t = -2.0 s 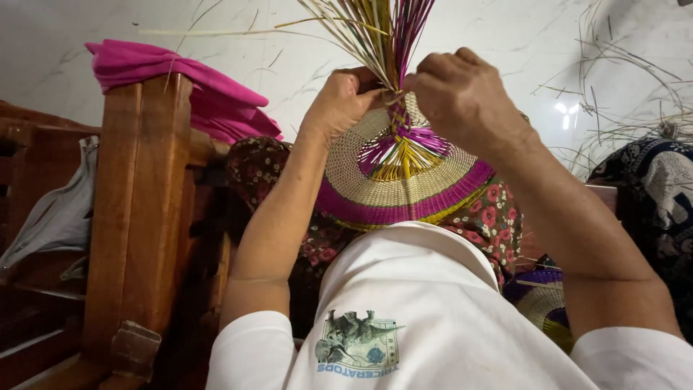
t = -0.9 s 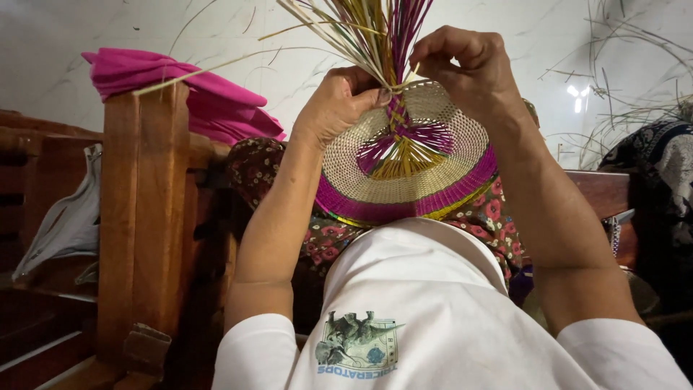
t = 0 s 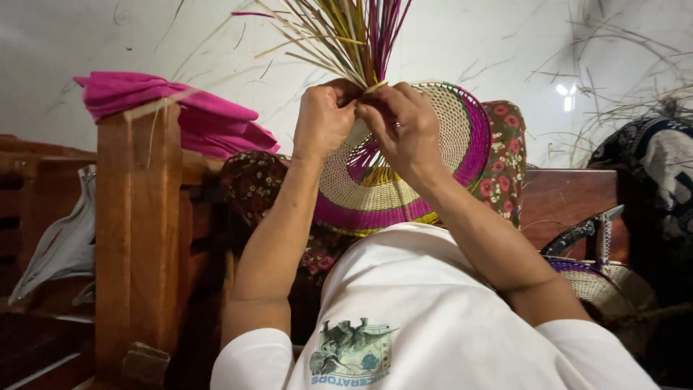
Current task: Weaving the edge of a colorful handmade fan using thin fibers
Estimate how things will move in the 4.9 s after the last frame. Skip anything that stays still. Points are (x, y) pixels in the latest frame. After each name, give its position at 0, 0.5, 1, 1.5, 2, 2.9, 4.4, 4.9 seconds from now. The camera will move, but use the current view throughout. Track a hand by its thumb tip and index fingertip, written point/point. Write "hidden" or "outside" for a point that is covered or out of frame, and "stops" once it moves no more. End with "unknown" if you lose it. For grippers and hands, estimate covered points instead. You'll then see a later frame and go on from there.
left hand: (368, 101)/(363, 112) (379, 103)/(367, 111) (380, 106)/(359, 120) (380, 113)/(359, 123) (374, 104)/(374, 109) (376, 101)/(379, 98) (367, 99)/(354, 118) (366, 103)/(338, 122)
right hand: (360, 107)/(370, 95) (371, 101)/(368, 106) (380, 110)/(372, 113) (390, 100)/(384, 108) (392, 95)/(390, 104) (397, 97)/(393, 108) (387, 171)/(394, 168) (388, 194)/(393, 195)

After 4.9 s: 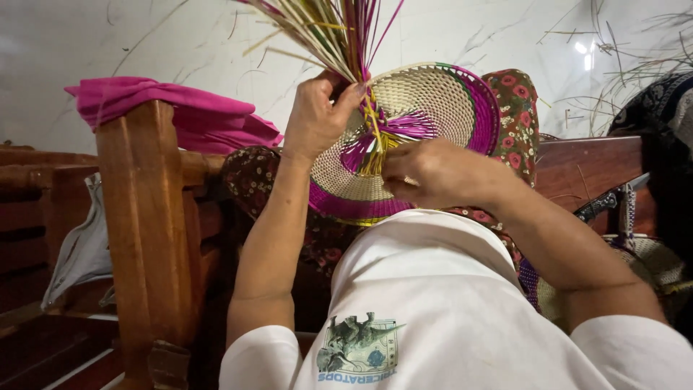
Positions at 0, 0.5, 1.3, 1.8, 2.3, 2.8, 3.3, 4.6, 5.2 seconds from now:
round woven fan with loose fiber ends: (390, 132) (387, 143) (397, 151) (391, 145) (342, 161) (338, 154) (342, 151) (352, 146) (345, 153)
left hand: (360, 89)/(333, 111) (363, 101)/(359, 106) (356, 125)/(354, 125) (359, 116)/(343, 119) (325, 99)/(308, 125) (322, 106)/(324, 102) (317, 114)/(321, 102) (340, 98)/(330, 108) (337, 102)/(342, 92)
right hand: (390, 185)/(394, 185) (377, 118)/(381, 116) (425, 94)/(426, 97) (379, 122)/(392, 115) (341, 146)/(353, 156) (335, 97)/(330, 95) (317, 80)/(319, 72) (356, 187)/(359, 187) (332, 74)/(329, 77)

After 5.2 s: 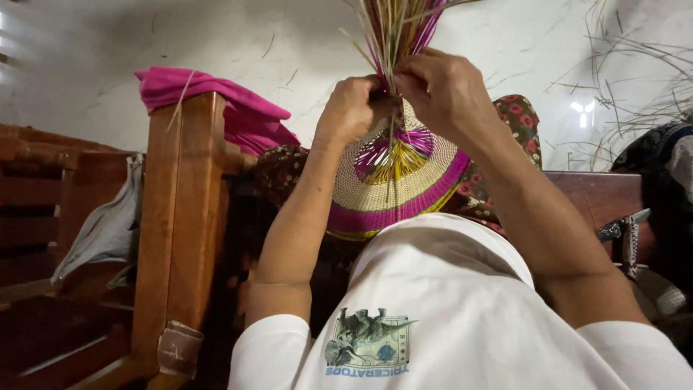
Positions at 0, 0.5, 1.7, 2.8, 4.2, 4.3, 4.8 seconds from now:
left hand: (389, 106)/(393, 98) (384, 109)/(383, 96) (389, 100)/(381, 100) (373, 90)/(373, 96) (381, 99)/(375, 106) (383, 99)/(381, 101) (385, 100)/(387, 96)
right hand: (401, 74)/(396, 78) (391, 77)/(392, 80) (414, 72)/(412, 77) (413, 114)/(409, 115) unknown

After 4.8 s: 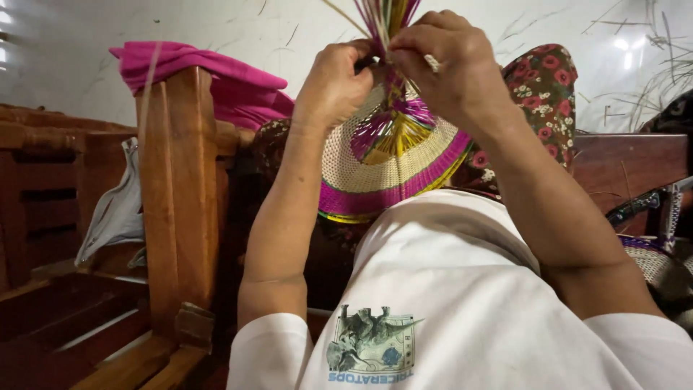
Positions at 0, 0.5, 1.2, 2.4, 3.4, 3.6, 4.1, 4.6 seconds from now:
right hand: (396, 51)/(393, 44) (394, 52)/(395, 51) (365, 139)/(361, 132) (398, 32)/(407, 46) (364, 108)/(365, 99) (364, 114)/(364, 107) (391, 52)/(389, 43) (391, 52)/(399, 49)

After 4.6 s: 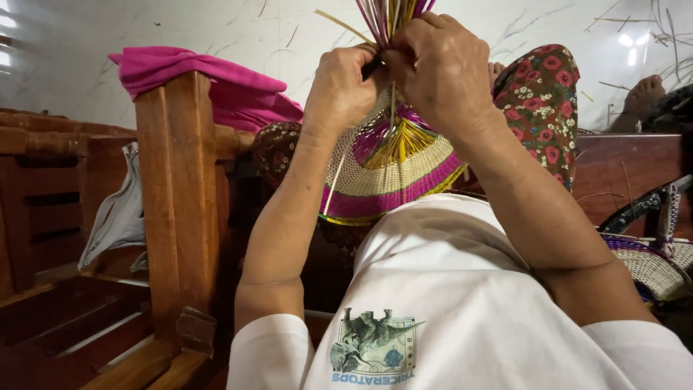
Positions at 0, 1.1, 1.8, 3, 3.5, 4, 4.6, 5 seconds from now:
left hand: (387, 74)/(388, 66) (384, 69)/(386, 68) (381, 67)/(384, 69) (386, 65)/(388, 67) (393, 58)/(378, 79) (394, 66)/(384, 73) (380, 60)/(371, 82) (387, 62)/(384, 76)
right hand: (389, 53)/(398, 49) (396, 61)/(398, 53) (386, 64)/(393, 63) (396, 93)/(389, 85) (392, 92)/(409, 79) (416, 65)/(413, 59) (399, 75)/(395, 55) (392, 63)/(402, 57)

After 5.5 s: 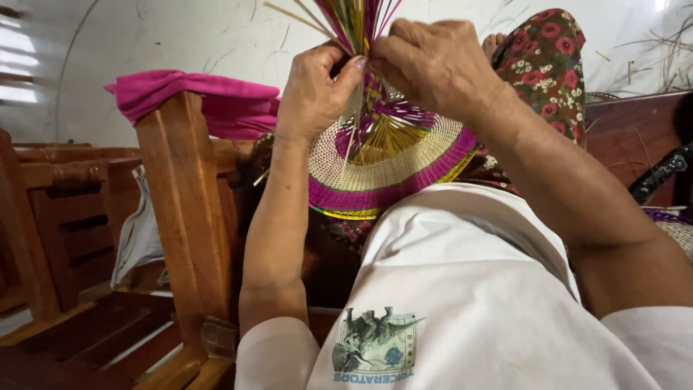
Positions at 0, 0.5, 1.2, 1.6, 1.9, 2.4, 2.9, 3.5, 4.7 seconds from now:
round woven fan with loose fiber ends: (383, 124) (393, 118) (409, 124) stops
left hand: (362, 61)/(360, 72) (353, 65)/(363, 48) (376, 77)/(377, 79) (370, 79)/(369, 89) (381, 72)/(375, 92) (385, 66)/(372, 89) (381, 70)/(385, 73) (384, 67)/(385, 82) (390, 67)/(390, 80)
right hand: (372, 58)/(384, 55) (392, 123)/(396, 119) (393, 65)/(397, 60) (383, 62)/(400, 59) (389, 66)/(403, 61) (394, 62)/(402, 59) (393, 54)/(402, 52) (390, 64)/(395, 50) (426, 137)/(427, 126)

